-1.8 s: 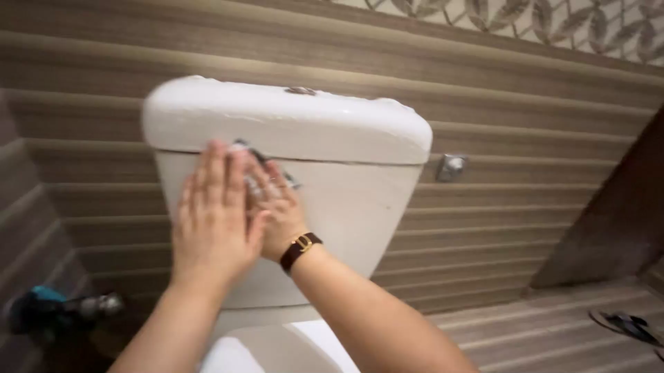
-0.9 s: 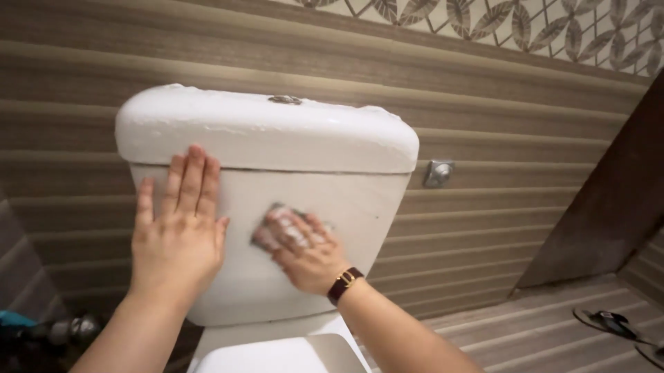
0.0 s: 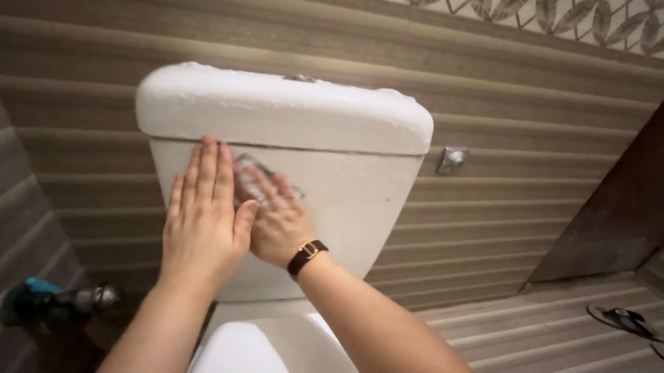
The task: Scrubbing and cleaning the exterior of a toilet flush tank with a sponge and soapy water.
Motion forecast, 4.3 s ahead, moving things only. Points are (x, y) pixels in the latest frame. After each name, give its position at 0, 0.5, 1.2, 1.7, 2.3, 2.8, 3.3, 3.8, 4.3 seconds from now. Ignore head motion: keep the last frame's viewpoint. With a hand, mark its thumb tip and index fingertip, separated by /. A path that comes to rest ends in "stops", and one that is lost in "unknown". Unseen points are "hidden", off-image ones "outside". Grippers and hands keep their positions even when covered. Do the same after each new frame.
dark green scouring sponge: (261, 182) (276, 180) (262, 188) (275, 221) (247, 231) (246, 246) (220, 238) (259, 214) (308, 225)
left hand: (254, 199)/(219, 145) (291, 287)/(252, 249) (288, 280)/(248, 246) (270, 264)/(230, 238) (266, 257)/(223, 233) (259, 259)/(217, 235) (233, 263)/(191, 244) (266, 262)/(230, 234) (264, 268)/(233, 234)
right hand: (246, 218)/(231, 183) (261, 207)/(243, 177) (253, 219)/(228, 191) (274, 247)/(250, 227) (254, 260)/(231, 235) (243, 282)/(223, 258) (218, 266)/(194, 237) (257, 249)/(233, 230) (306, 250)/(281, 238)

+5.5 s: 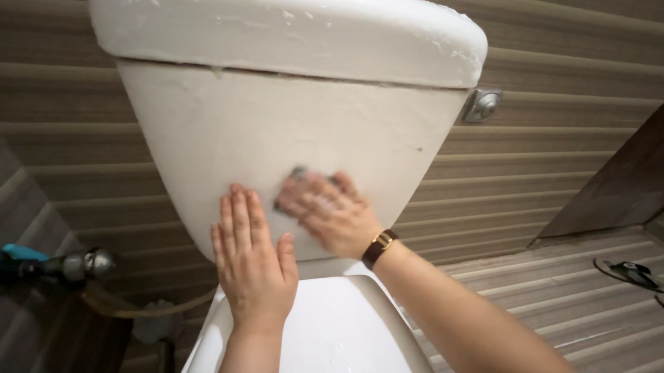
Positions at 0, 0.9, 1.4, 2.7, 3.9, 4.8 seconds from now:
dark green scouring sponge: (305, 193) (329, 131) (337, 142) (387, 124) (420, 116) (445, 152)
left hand: (289, 232)/(248, 190) (311, 228)/(262, 185) (310, 220)/(270, 175) (353, 97)/(353, 9) (349, 85)/(345, 10) (382, 147)/(427, 112)
right hand: (302, 222)/(281, 198) (306, 164)/(304, 121) (309, 171)/(309, 131) (353, 143)/(383, 103) (384, 127)/(429, 89) (434, 144)/(467, 147)

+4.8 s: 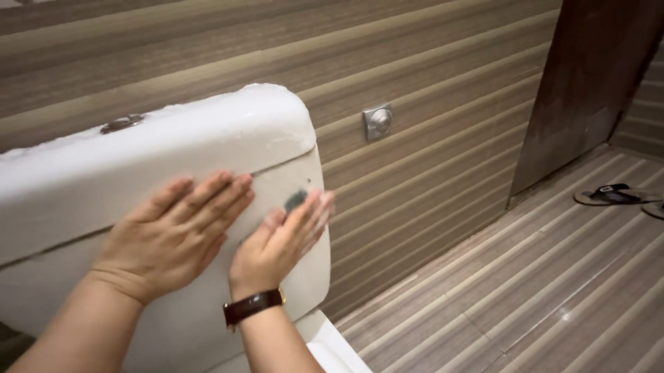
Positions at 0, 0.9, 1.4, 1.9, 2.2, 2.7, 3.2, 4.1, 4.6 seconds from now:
dark green scouring sponge: (297, 205) (313, 226) (309, 247) (291, 250) (286, 268) (194, 274) (230, 281) (251, 310) (253, 306)
left hand: (228, 235)/(252, 186) (226, 239)/(245, 193) (227, 240)/(247, 194) (223, 246)/(244, 203) (222, 310)/(191, 269) (204, 339)/(165, 317) (227, 345)/(190, 309) (217, 345)/(206, 310) (233, 343)/(211, 306)
right hand: (279, 207)/(319, 188) (296, 226)/(330, 210) (296, 241)/(329, 232) (278, 251)/(317, 231) (267, 268)/(304, 246) (187, 292)/(182, 261) (249, 308)/(214, 317) (267, 330)/(247, 335) (268, 326)/(251, 328)

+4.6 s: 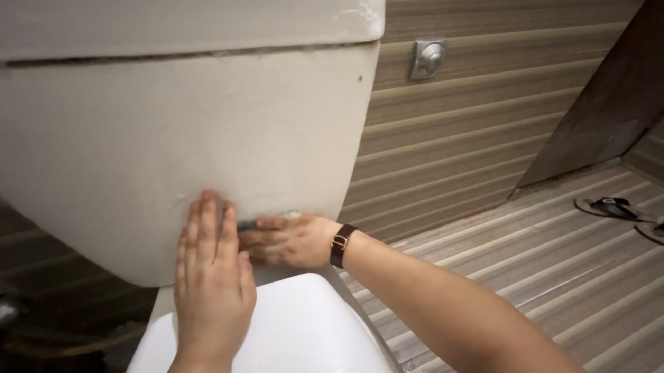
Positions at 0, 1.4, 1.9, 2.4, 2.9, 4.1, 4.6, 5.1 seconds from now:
dark green scouring sponge: (259, 228) (271, 226) (261, 247) (254, 249) (234, 226) (271, 224) (242, 197) (256, 169)
left hand: (244, 253)/(227, 206) (253, 256)/(225, 205) (252, 259)/(226, 208) (244, 260)/(218, 210) (237, 262)/(201, 212) (266, 254)/(223, 207) (265, 251)/(212, 208) (264, 245)/(207, 201)
right hand: (272, 252)/(252, 250) (286, 247)/(255, 252) (291, 268)/(264, 267) (287, 271)/(259, 270) (259, 246)/(224, 253) (276, 239)/(247, 239) (247, 249)/(222, 222) (253, 212)/(229, 188)

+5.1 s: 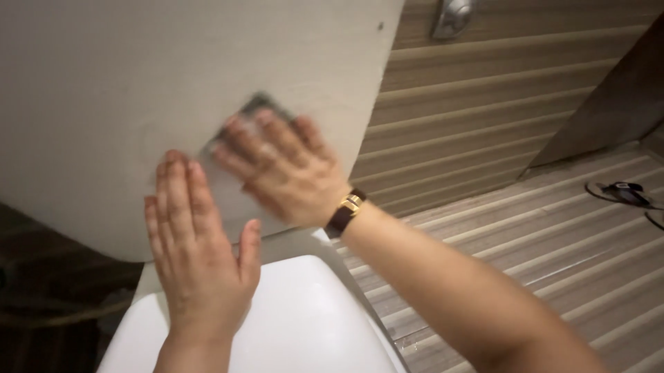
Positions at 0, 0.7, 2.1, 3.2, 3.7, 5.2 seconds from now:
dark green scouring sponge: (254, 130) (227, 162) (233, 187) (95, 182) (15, 154) hidden
left hand: (257, 220)/(190, 163) (240, 220)/(171, 167) (168, 213)/(98, 165) (79, 223)/outside (46, 244)/outside (38, 228)/outside
right hand: (248, 180)/(221, 149) (224, 207)/(188, 182) (257, 195)/(200, 213) (139, 231)/(87, 209) (75, 216)/outside (187, 260)/(151, 251)

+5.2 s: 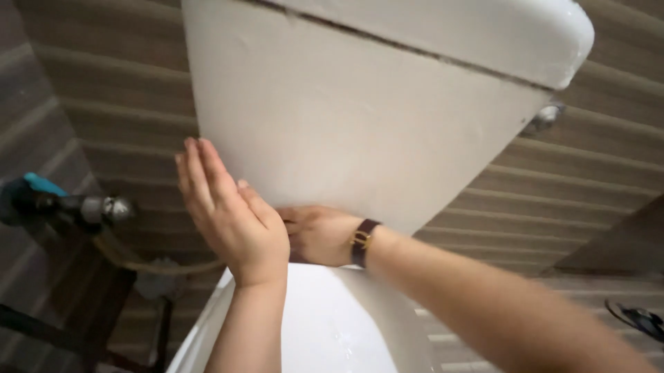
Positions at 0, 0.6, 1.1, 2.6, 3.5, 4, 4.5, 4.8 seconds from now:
dark green scouring sponge: hidden (324, 237) (343, 243) (340, 234) (544, 244) hidden hidden hidden
left hand: (241, 182)/(202, 140) (250, 184)/(221, 139) (337, 211)/(333, 213) (319, 275)/(291, 236) (513, 264)/(465, 171) unknown
right hand: (287, 245)/(260, 229) (350, 255)/(324, 242) (346, 252)/(341, 254) (348, 247)/(341, 236) (559, 254)/(524, 213) unknown

